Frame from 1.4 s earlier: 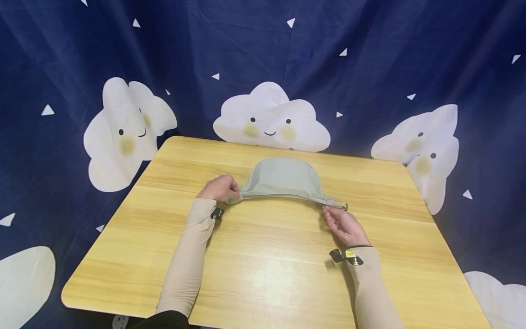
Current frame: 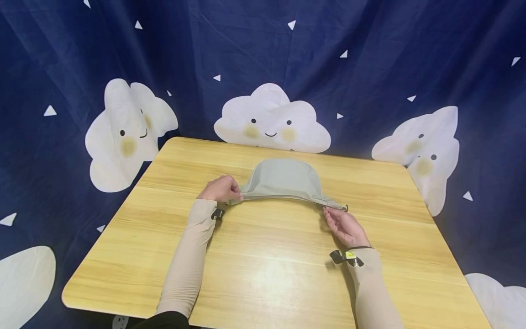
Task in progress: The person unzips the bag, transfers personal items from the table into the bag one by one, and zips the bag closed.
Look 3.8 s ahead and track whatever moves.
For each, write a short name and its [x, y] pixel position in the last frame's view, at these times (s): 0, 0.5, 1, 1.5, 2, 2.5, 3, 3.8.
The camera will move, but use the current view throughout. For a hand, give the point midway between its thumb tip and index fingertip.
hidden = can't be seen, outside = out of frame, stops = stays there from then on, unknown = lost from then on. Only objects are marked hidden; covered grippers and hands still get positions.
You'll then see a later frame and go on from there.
right hand: [325, 209] [325, 209] [325, 209] [329, 210] [330, 210] [334, 209] [338, 209] [339, 208]

